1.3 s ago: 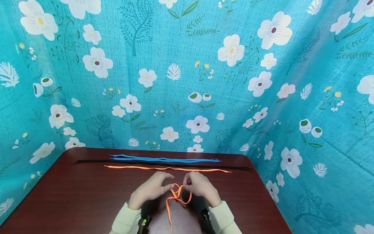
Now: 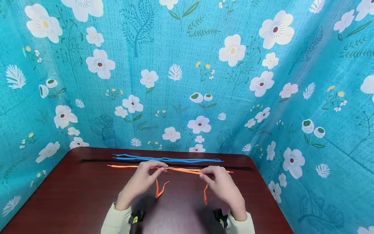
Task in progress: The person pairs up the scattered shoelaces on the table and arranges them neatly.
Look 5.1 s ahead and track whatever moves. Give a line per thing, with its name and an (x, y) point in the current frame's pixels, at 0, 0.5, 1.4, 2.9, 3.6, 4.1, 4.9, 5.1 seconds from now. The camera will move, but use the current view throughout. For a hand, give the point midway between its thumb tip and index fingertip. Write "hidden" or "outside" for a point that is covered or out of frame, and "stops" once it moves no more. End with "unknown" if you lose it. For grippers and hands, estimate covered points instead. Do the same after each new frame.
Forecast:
orange shoelace: (181, 170) (178, 167) (175, 165) (174, 167) (171, 167) (171, 169) (168, 177) (168, 178)
left hand: (169, 169) (157, 164) (139, 160) (114, 162) (106, 163) (103, 164) (99, 169) (99, 170)
right hand: (202, 176) (209, 174) (221, 171) (240, 169) (246, 168) (248, 170) (243, 180) (242, 183)

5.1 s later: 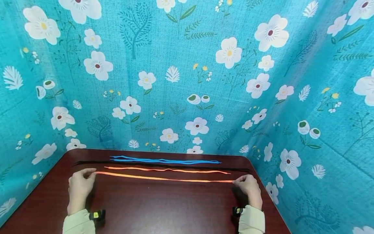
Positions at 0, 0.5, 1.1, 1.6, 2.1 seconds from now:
left hand: (96, 172) (99, 179) (101, 185) (102, 176) (103, 172)
right hand: (239, 184) (238, 190) (237, 189) (235, 183) (234, 179)

